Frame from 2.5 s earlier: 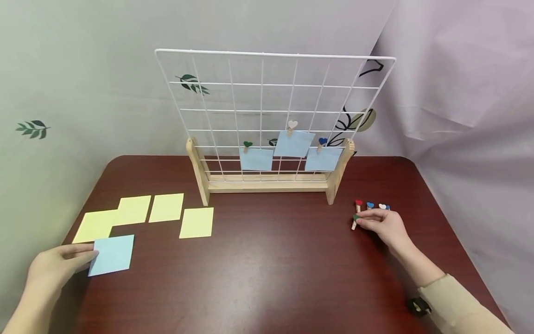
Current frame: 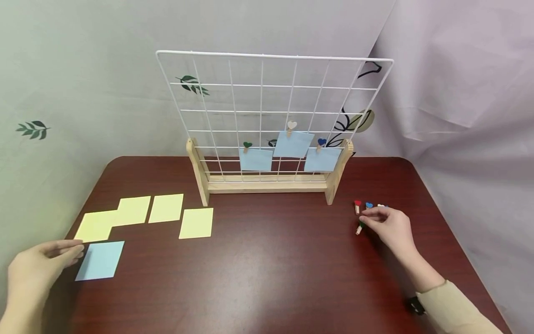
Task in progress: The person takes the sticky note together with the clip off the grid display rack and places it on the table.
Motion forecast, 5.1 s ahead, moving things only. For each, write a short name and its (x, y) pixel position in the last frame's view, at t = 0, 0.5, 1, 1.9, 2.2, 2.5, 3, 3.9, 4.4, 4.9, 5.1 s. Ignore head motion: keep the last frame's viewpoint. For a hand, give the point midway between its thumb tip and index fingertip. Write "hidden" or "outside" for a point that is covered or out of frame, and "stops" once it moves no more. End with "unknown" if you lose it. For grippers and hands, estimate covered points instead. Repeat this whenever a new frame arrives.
left hand: (68, 248) (94, 238) (122, 226) (167, 208) (182, 206) (194, 203) (212, 195) (237, 181) (242, 179) (246, 177) (247, 176)
right hand: (362, 219) (355, 214) (346, 211) (324, 203) (319, 201) (316, 201) (309, 197) (297, 193) (282, 182) (261, 165) (255, 161)

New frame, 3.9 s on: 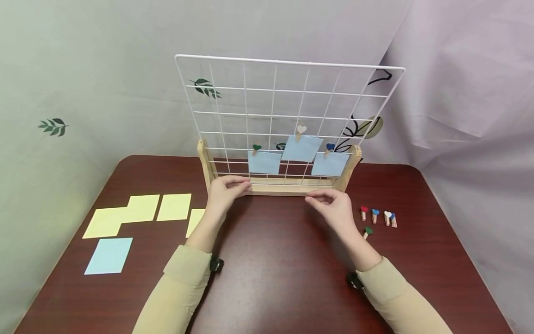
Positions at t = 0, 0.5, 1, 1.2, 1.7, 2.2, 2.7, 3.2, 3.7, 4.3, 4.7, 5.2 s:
light blue sticky note: (264, 162) (264, 162) (264, 162) (264, 162) (264, 162) (264, 162) (264, 162) (264, 162) (244, 164) (249, 164) stops
left hand: (244, 182) (250, 181) (253, 178) (255, 178) (255, 176) (254, 174) (253, 174) (254, 173) (253, 173) (250, 172) (247, 172) (244, 175)
right hand: (304, 197) (290, 185) (269, 167) (264, 163) (259, 157) (257, 154) (253, 149) (251, 144) (249, 141) stops

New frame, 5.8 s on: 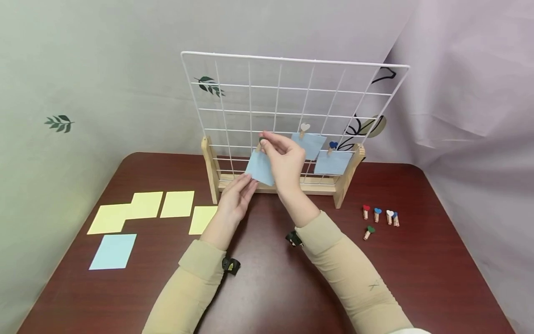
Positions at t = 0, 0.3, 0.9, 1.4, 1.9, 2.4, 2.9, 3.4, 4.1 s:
light blue sticky note: (261, 168) (261, 172) (258, 182) (252, 192) (237, 200) (215, 205) (198, 214) (189, 220) (175, 226)
green heart wooden clip: (260, 145) (262, 150) (267, 159) (272, 166) (280, 175) (288, 184) (300, 194) (312, 200) (330, 206)
left hand: (246, 175) (244, 180) (239, 190) (232, 200) (216, 209) (194, 216) (177, 226) (167, 232) (151, 240)
right hand: (258, 134) (260, 140) (265, 151) (270, 158) (278, 167) (286, 177) (299, 187) (311, 193) (329, 198)

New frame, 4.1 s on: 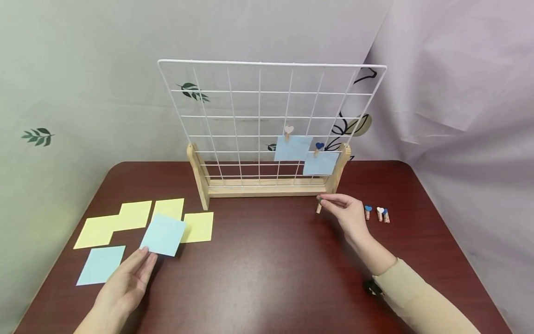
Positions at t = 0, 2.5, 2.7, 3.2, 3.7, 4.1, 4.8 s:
light blue sticky note: (164, 235) (152, 253) stops
green heart wooden clip: (320, 206) (353, 222) stops
left hand: (139, 250) (118, 274) (118, 274) (120, 272) (151, 253) (176, 238) (199, 218)
right hand: (319, 198) (355, 218) (356, 218) (357, 216) (354, 213) (348, 208) (341, 204)

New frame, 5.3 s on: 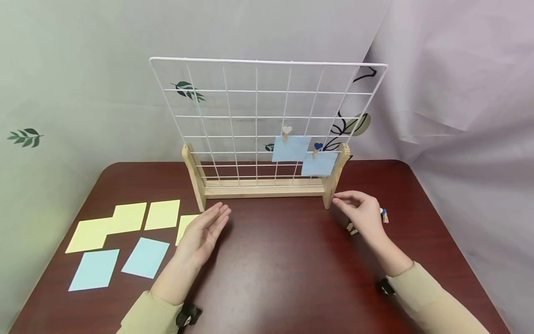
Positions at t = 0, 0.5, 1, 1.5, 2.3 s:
left hand: (213, 209) (230, 195) (242, 188) (255, 182) unknown
right hand: (332, 199) (322, 187) (313, 175) (303, 160) unknown

